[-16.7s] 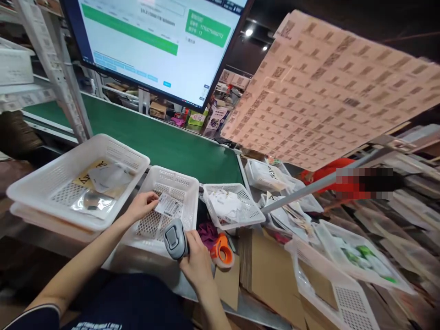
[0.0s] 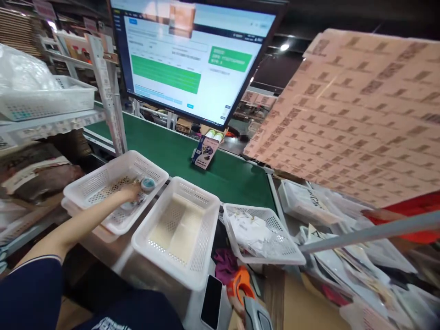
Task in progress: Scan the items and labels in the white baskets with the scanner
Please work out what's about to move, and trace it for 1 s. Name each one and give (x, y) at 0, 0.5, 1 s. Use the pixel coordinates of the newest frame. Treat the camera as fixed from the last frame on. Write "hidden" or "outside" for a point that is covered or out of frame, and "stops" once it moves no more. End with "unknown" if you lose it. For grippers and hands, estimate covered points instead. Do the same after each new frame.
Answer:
gray handheld barcode scanner: hidden (221, 328) (200, 238)

